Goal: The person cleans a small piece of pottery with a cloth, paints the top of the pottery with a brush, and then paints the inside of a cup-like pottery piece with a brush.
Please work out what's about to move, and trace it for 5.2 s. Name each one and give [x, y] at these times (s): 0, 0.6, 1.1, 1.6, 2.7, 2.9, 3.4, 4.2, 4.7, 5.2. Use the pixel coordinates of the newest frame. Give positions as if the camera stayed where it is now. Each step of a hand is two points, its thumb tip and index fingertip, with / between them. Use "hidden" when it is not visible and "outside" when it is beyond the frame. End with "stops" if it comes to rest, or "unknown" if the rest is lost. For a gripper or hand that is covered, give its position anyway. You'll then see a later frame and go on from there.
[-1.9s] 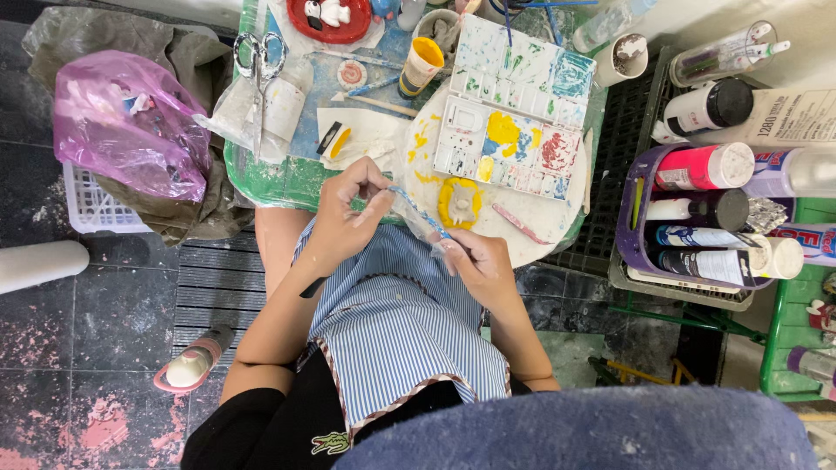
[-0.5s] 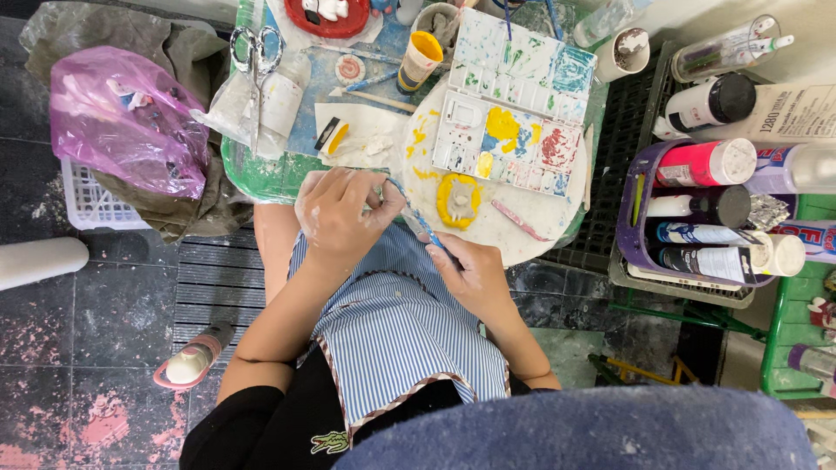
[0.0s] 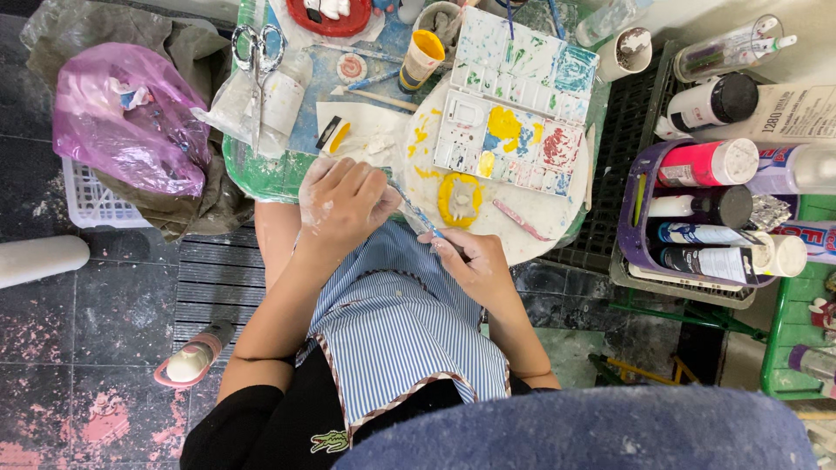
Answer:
left hand: [380, 179]/[373, 190] [379, 180]/[368, 177] [370, 178]/[364, 189] [372, 182]/[359, 182] [377, 178]/[371, 173] [377, 183]/[372, 175] [379, 179]/[386, 180] [396, 183]/[394, 176] [385, 189]/[379, 192] [390, 194]/[391, 190]
right hand: [438, 242]/[427, 237] [442, 236]/[429, 234] [421, 248]/[415, 237] [427, 243]/[420, 234] [429, 241]/[420, 235] [438, 240]/[425, 238] [443, 239]/[428, 242] [444, 233]/[429, 232] [442, 237]/[425, 242] [454, 232]/[433, 250]

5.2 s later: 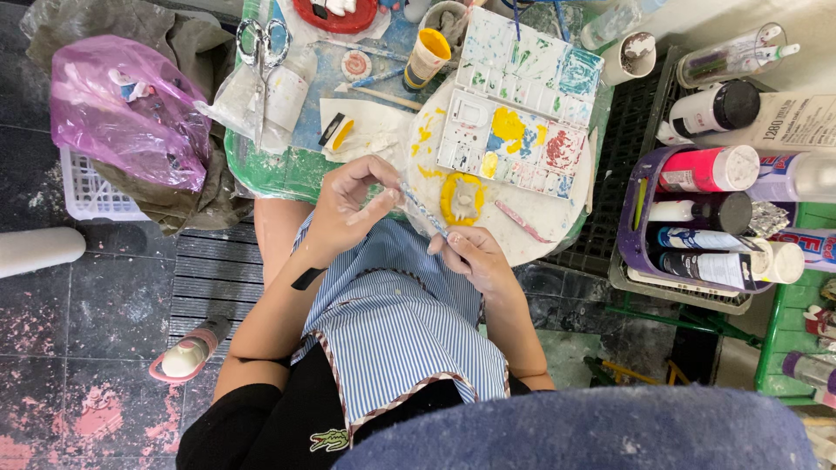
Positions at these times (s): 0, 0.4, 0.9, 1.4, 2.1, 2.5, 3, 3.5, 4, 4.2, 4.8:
left hand: [394, 193]/[394, 189] [397, 190]/[397, 184] [401, 192]/[390, 191] [403, 196]/[393, 196] [398, 194]/[390, 199] [403, 193]/[401, 194] [402, 192]/[406, 180] [402, 191]/[390, 195] [404, 195]/[403, 184] [405, 196]/[407, 188] [400, 208]/[393, 207]
right hand: [456, 232]/[434, 250] [442, 238]/[427, 233] [442, 239]/[426, 239] [442, 240]/[428, 236] [441, 238]/[435, 225] [446, 237]/[438, 226] [448, 235]/[442, 222] [449, 241]/[430, 232] [453, 238]/[431, 244] [446, 239]/[433, 233] [442, 242]/[428, 234]

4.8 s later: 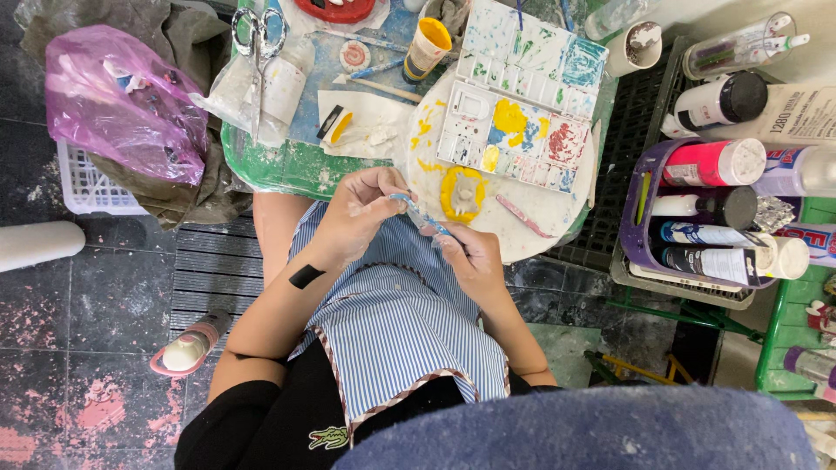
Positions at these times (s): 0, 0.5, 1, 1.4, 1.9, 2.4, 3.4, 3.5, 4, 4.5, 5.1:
left hand: [400, 203]/[393, 202] [399, 206]/[387, 197] [405, 196]/[398, 188] [398, 186]/[395, 180] [398, 195]/[395, 188] [413, 195]/[409, 185] [411, 216]/[398, 210] [412, 214]/[398, 210] [407, 211]/[402, 199] [408, 201]/[399, 195] [401, 204]/[392, 194]
right hand: [442, 237]/[428, 229] [456, 242]/[432, 264] [450, 234]/[429, 250] [453, 228]/[430, 249] [454, 231]/[459, 260] [454, 225]/[436, 219] [450, 233]/[433, 250] [452, 232]/[435, 250] [458, 223]/[432, 240] stops

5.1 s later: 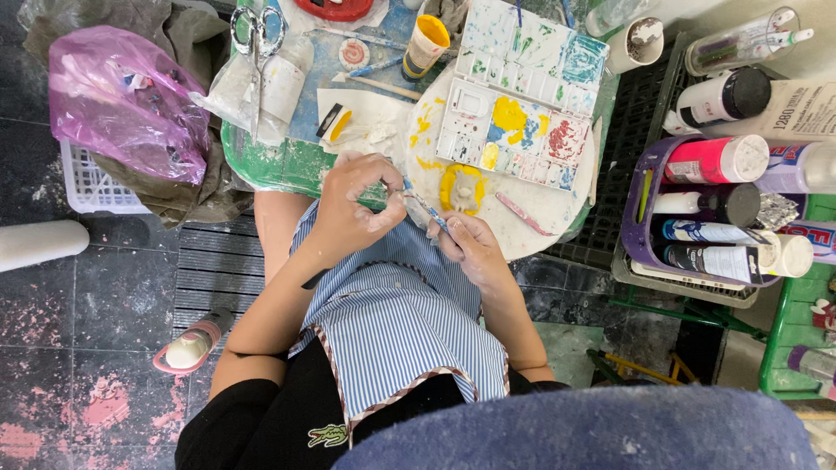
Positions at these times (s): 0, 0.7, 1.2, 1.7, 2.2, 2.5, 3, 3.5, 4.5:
thin blue paint-stained brush with clear film wrapping: [431, 211] [433, 207] [433, 205] [443, 204] [441, 213] [440, 209] [448, 214] [445, 218] [238, 183]
left hand: [399, 201]/[391, 191] [411, 204]/[399, 200] [418, 199]/[408, 202] [420, 203]/[428, 186] [427, 202]/[432, 195] [425, 200]/[422, 191] [423, 199]/[421, 195] [407, 199]/[416, 191] [139, 128]/[129, 110]
right hand: [456, 220]/[433, 235] [457, 218]/[433, 231] [457, 220]/[434, 234] [467, 220]/[440, 230] [462, 224]/[440, 240] [461, 229]/[437, 215] [463, 217]/[444, 228] [457, 220]/[441, 226] [262, 201]/[257, 193]

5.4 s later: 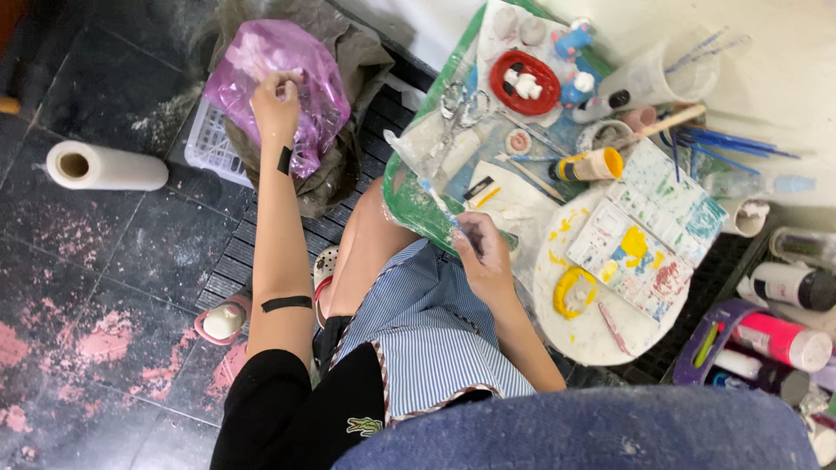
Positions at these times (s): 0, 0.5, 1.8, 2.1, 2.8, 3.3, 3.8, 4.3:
thin blue paint-stained brush with clear film wrapping: [441, 205] [379, 179] [520, 254] [540, 266] [539, 278] [549, 280] [541, 285] [534, 286]
left hand: [292, 86]/[301, 79] [295, 89]/[300, 93] [489, 221]/[497, 206] [507, 232]/[512, 227] [519, 252]/[519, 251] [517, 260]/[529, 247] [497, 268]/[502, 260] [506, 269]/[502, 278]
right hand: [457, 235]/[458, 222] [395, 200]/[394, 187] [524, 270]/[536, 265] [541, 283]/[552, 277] [538, 290]/[546, 281] [545, 292]/[559, 285] [546, 293]/[557, 288] [544, 290]/[551, 291]

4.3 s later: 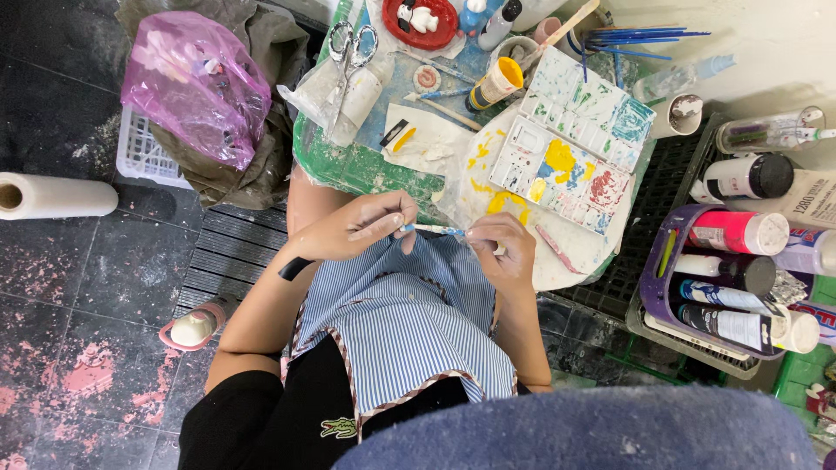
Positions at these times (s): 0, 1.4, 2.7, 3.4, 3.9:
thin blue paint-stained brush with clear film wrapping: [447, 231] [450, 219] [446, 212] stops
left hand: [401, 219]/[405, 229] [419, 198]/[415, 192] [416, 185]/[419, 182] [420, 203]/[420, 192] [424, 198]/[422, 178]
right hand: [468, 234]/[472, 233] [465, 229]/[464, 221] [461, 224]/[459, 216] [460, 224]/[446, 226] [458, 225]/[452, 217]

